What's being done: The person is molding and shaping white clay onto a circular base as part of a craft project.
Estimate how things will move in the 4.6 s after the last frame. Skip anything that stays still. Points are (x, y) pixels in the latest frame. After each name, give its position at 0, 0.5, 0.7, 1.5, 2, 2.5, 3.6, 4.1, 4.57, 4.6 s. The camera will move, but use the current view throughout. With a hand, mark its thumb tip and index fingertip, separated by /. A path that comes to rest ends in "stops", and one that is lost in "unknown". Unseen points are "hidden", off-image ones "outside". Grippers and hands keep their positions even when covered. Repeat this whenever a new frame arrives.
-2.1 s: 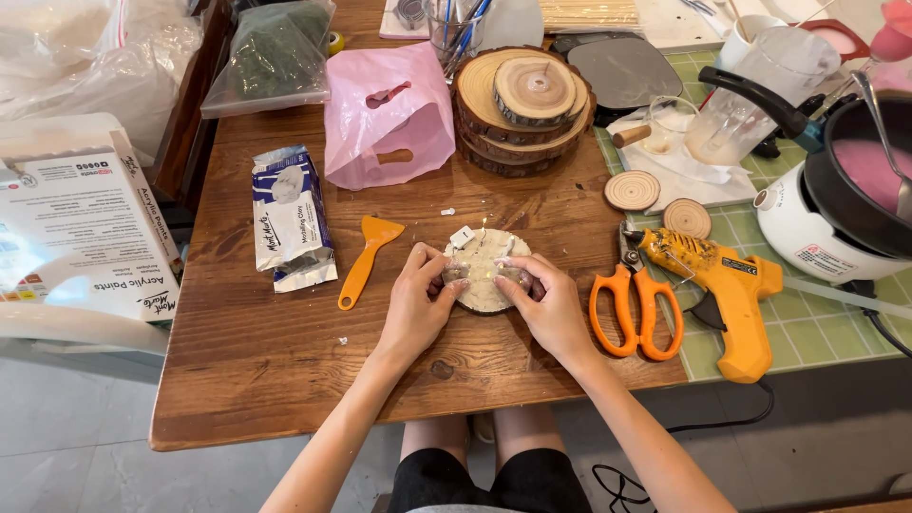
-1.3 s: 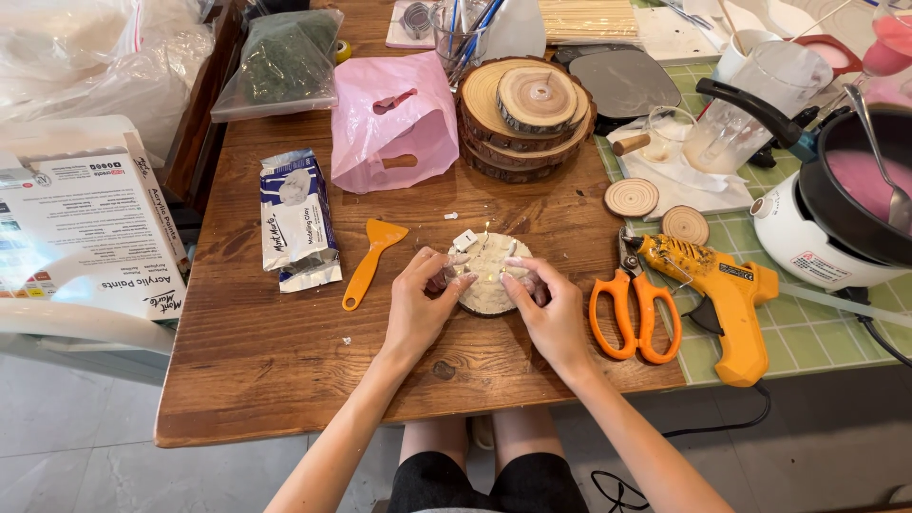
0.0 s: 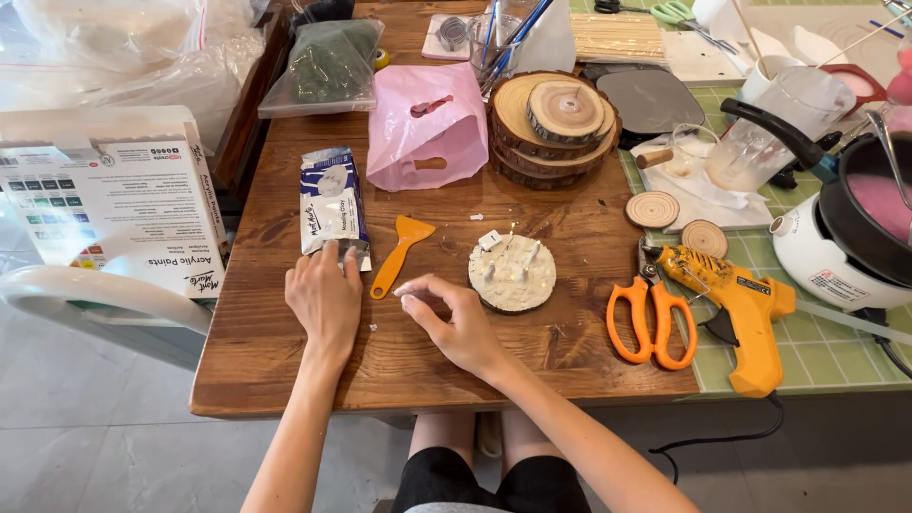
left hand: (347, 252)/(333, 245) (364, 241)/(352, 240) (360, 238)/(354, 234) (360, 237)/(358, 232) (358, 243)/(353, 243) (359, 256)/(336, 248) (502, 179)/(501, 156) (486, 180)/(494, 168) (502, 187)/(502, 154) (507, 191)/(501, 148)
right hand: (406, 303)/(400, 294) (421, 303)/(411, 302) (421, 304)/(413, 303) (423, 300)/(412, 303) (419, 306)/(411, 307) (419, 313)/(411, 316) (515, 186)/(510, 179) (506, 192)/(497, 182) (514, 192)/(509, 188) (514, 192)/(510, 189)

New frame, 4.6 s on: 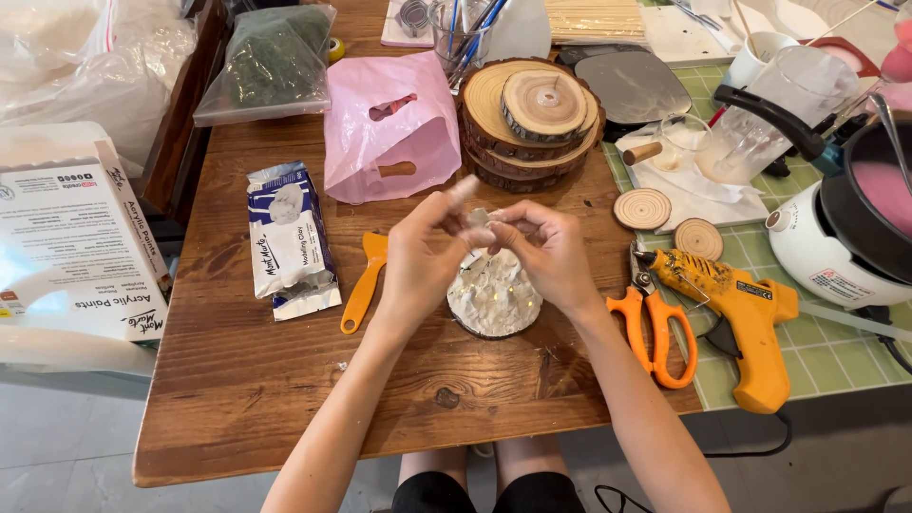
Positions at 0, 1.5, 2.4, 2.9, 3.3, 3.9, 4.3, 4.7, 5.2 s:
small lump of white clay: (479, 221) (417, 221) (422, 239) (427, 252) (437, 255) (446, 261) (440, 246) (449, 262) (443, 254)
left hand: (485, 233)/(475, 183) (419, 220)/(426, 200) (425, 238)/(434, 233) (430, 247)/(435, 250) (439, 254)/(425, 209) (441, 260)/(438, 233) (429, 253)/(445, 236) (444, 270)/(445, 242) (437, 258)/(435, 252)
right hand: (493, 229)/(488, 224) (540, 299)/(545, 288) (527, 337)/(562, 247) (536, 286)/(548, 235) (448, 259)/(440, 225) (460, 278)/(452, 266) (454, 251)/(450, 243) (459, 271)/(455, 261) (451, 269)/(449, 254)

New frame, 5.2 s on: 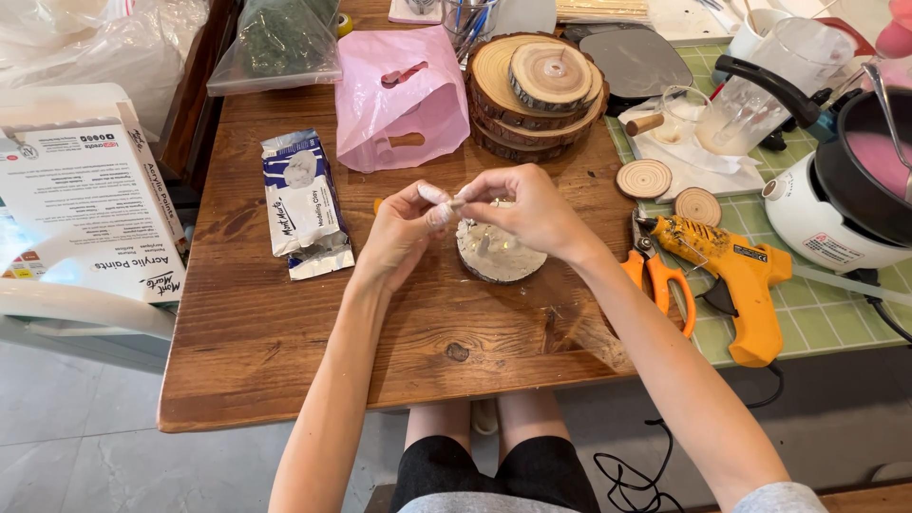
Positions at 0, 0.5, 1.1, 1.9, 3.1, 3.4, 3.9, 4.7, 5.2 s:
small lump of white clay: (453, 204) (457, 210) (449, 218) (466, 218) (465, 226) (468, 227) (469, 231) (467, 231) (466, 224)
left hand: (448, 209)/(446, 203) (449, 209)/(453, 207) (444, 217)/(445, 207) (458, 220)/(459, 212) (459, 231)/(456, 223) (468, 234)/(460, 227) (466, 238)/(454, 230) (466, 241)/(459, 234) (452, 231)/(455, 219)
right hand: (461, 216)/(458, 205) (467, 216)/(466, 206) (474, 218)/(468, 203) (481, 224)/(475, 211) (481, 229)/(476, 220) (477, 228)/(480, 219) (481, 229)/(478, 223) (477, 235)/(478, 227) (470, 243)/(476, 228)

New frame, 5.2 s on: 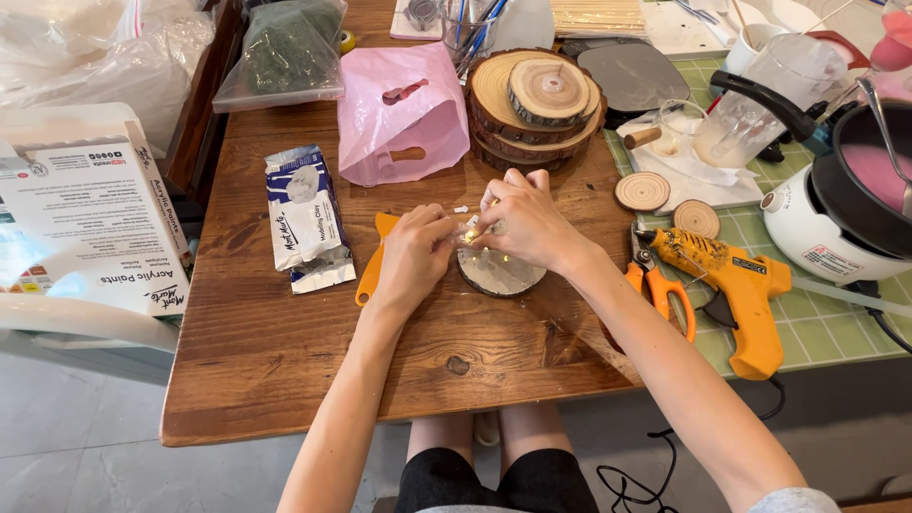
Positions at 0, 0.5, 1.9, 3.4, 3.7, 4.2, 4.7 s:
right hand: (472, 250)/(478, 236) (473, 248)/(479, 240) (472, 246)/(471, 230) (477, 241)/(475, 232) (478, 237)/(472, 233) stops

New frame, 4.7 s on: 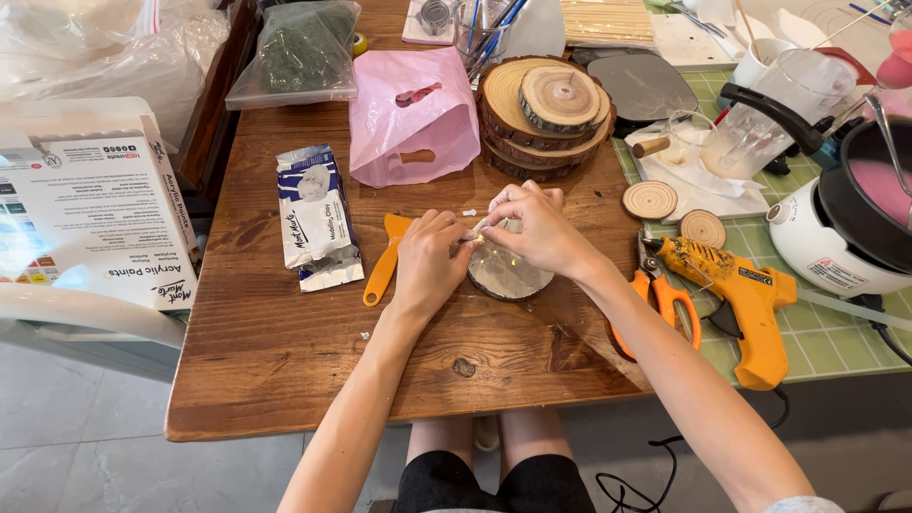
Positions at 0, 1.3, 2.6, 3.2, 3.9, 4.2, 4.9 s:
left hand: (473, 245)/(465, 236) (469, 235)/(465, 229) (465, 233)/(467, 217) (471, 239)/(465, 230) stops

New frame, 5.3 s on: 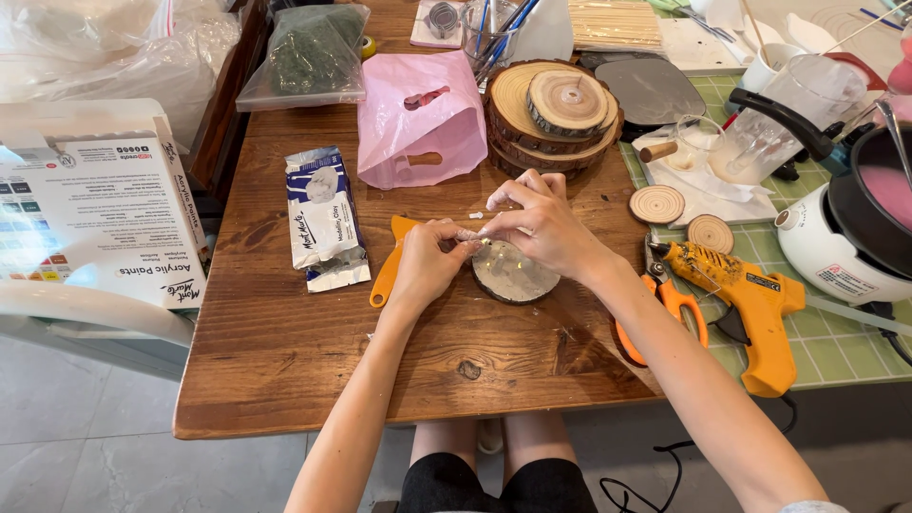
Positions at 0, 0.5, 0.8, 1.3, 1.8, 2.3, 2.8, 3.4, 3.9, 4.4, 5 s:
left hand: (478, 245)/(472, 235) (479, 246)/(472, 236) (477, 243)/(472, 233) (477, 245)/(472, 234) (476, 246)/(467, 234) (475, 239)/(464, 231) (480, 254)/(464, 246) (485, 256)/(470, 249) (482, 262)/(467, 254) (459, 275)/(463, 263) (455, 266)/(470, 245)
right hand: (494, 240)/(483, 235) (489, 243)/(482, 233) (493, 244)/(488, 234) (489, 247)/(487, 239) (490, 244)/(486, 233) (497, 248)/(493, 237) (507, 262)/(493, 250) (555, 257)/(545, 235) (537, 282)/(536, 255) (495, 315)/(499, 266) (492, 302)/(492, 261)

